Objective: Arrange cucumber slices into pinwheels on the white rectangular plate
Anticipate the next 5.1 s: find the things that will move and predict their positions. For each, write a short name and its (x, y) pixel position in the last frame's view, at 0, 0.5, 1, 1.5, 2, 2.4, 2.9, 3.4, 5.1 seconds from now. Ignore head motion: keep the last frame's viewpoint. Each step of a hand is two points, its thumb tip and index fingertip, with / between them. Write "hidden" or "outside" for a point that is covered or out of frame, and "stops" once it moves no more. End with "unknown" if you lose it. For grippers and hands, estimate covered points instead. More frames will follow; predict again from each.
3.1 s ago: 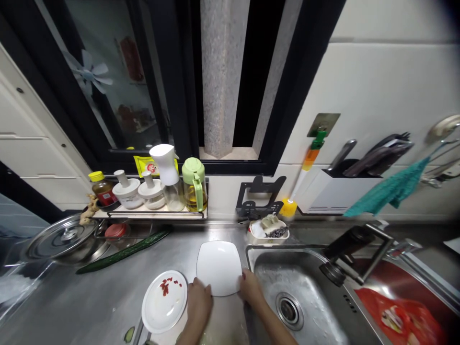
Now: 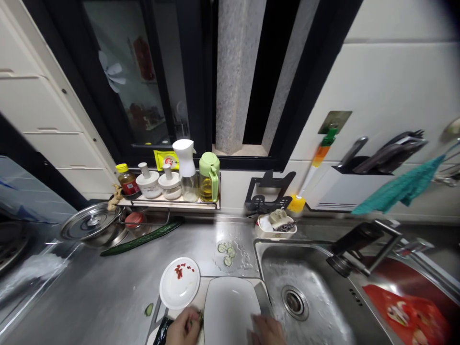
cucumber half slice: hidden (223, 324) (227, 312) (230, 301) (229, 284) stops
cucumber half slice: hidden (226, 327) (231, 320) (235, 313) (233, 294) stops
left hand: (197, 316)/(196, 323) (225, 316)/(220, 322) (233, 314)/(230, 320) (229, 299)/(228, 297) (224, 282)/(230, 285) (224, 278)/(228, 277) (218, 299)/(229, 288) (218, 298)/(229, 287) unknown

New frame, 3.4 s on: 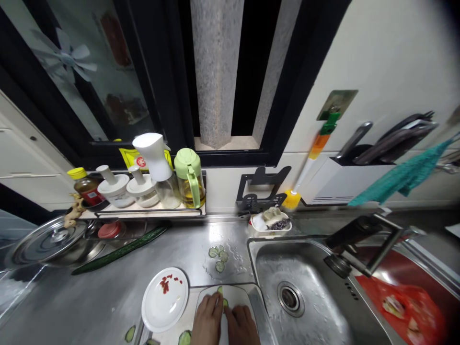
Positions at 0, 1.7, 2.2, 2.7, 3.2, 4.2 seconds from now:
cucumber half slice: hidden hidden (197, 343) (211, 341) (219, 329) (220, 302)
cucumber half slice: hidden hidden (200, 336) (216, 338) (228, 331) (226, 291)

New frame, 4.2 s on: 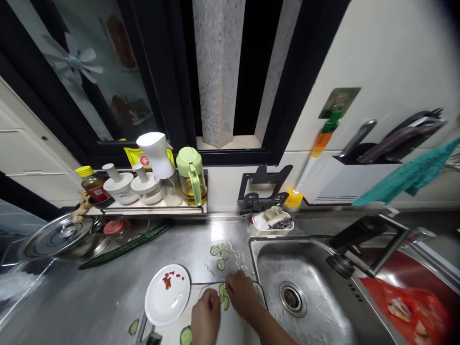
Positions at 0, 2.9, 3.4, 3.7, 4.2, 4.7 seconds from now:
cucumber half slice: hidden hidden (207, 344) (217, 344) outside (242, 335)
left hand: (212, 295)/(218, 299) (183, 333)/(187, 337) (207, 339)/(206, 343) (213, 324)/(217, 336) (234, 342)/(234, 336) (234, 332)/(235, 335)

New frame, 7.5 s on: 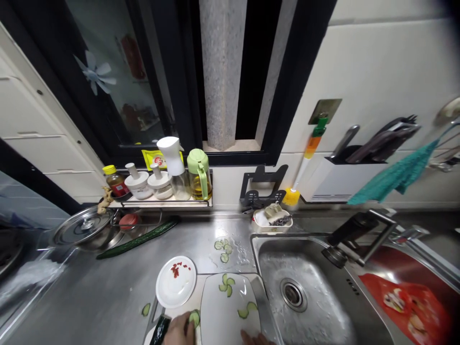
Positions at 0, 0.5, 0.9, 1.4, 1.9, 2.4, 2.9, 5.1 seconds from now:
cucumber half slice: hidden hidden (194, 319) (215, 328) (234, 329) (241, 317) (245, 308) (244, 303)
cucumber half slice: hidden hidden (196, 324) (219, 329) (238, 329) (251, 333) (249, 322) (251, 318)
left hand: (188, 319)/(190, 312) (187, 316)/(190, 320) (190, 315)/(190, 323) (211, 312)/(211, 326) (236, 326)/(232, 318) (241, 318)/(239, 318) (238, 308)/(243, 310) (188, 316)/(192, 309)

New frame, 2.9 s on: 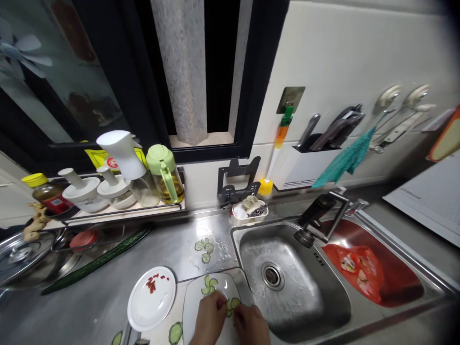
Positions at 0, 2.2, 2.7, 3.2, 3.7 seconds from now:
cucumber half slice: hidden hidden hidden (184, 337) (203, 336)
cucumber half slice: hidden hidden hidden (187, 340) (207, 338)
left hand: (222, 307)/(227, 308) (170, 329)/(175, 320) (170, 331)/(176, 328) (182, 335)/(181, 342) (199, 324)/(202, 339)

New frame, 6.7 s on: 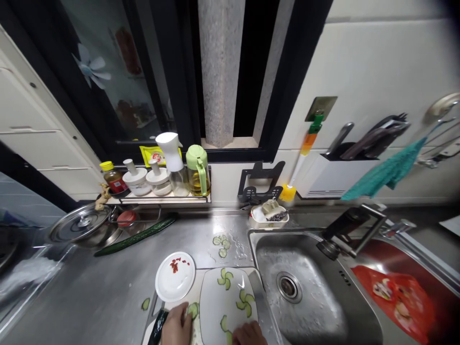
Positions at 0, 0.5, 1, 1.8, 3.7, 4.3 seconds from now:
cucumber half slice: hidden hidden (199, 313) (220, 324) hidden (223, 335)
cucumber half slice: hidden hidden (201, 316) (224, 323) (228, 326) (229, 326)
left hand: (187, 312)/(187, 304) (188, 310)/(189, 312) (197, 308)/(196, 314) (222, 311)/(223, 324) unknown

